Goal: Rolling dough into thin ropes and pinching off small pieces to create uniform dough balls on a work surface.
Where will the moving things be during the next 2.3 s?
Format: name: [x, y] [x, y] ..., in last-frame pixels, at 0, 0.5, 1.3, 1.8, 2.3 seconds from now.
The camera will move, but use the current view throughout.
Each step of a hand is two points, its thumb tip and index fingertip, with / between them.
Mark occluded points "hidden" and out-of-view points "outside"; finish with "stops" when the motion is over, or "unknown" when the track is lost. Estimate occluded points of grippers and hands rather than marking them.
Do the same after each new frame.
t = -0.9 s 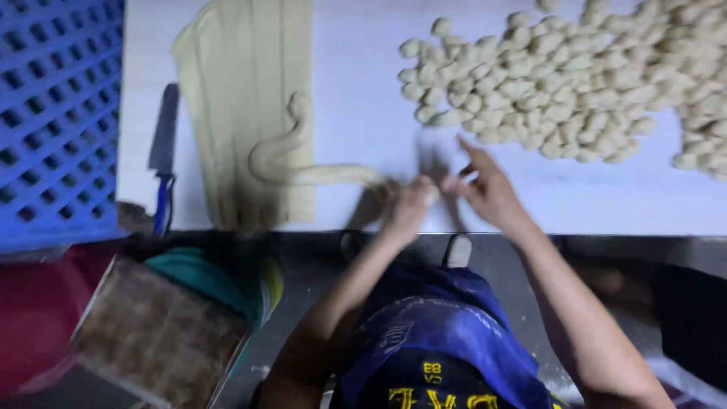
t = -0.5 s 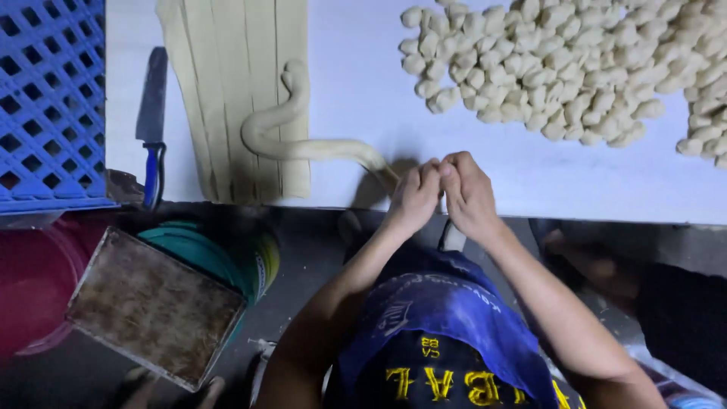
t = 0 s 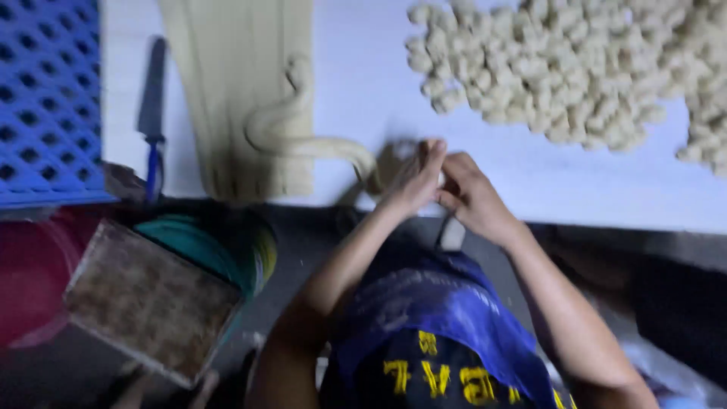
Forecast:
long dough rope: [293, 148] [290, 152] [282, 150] [265, 141] [283, 134]
small dough piece: hidden hidden hidden [419, 152] [464, 160]
left hand: [428, 143]/[436, 162] [469, 198]/[465, 208] [459, 198]/[454, 211] [413, 133]/[418, 172] [407, 155]/[409, 155]
right hand: [424, 192]/[426, 160] [452, 115]/[462, 118] [457, 115]/[463, 113] [416, 148]/[418, 134] [461, 172]/[459, 166]

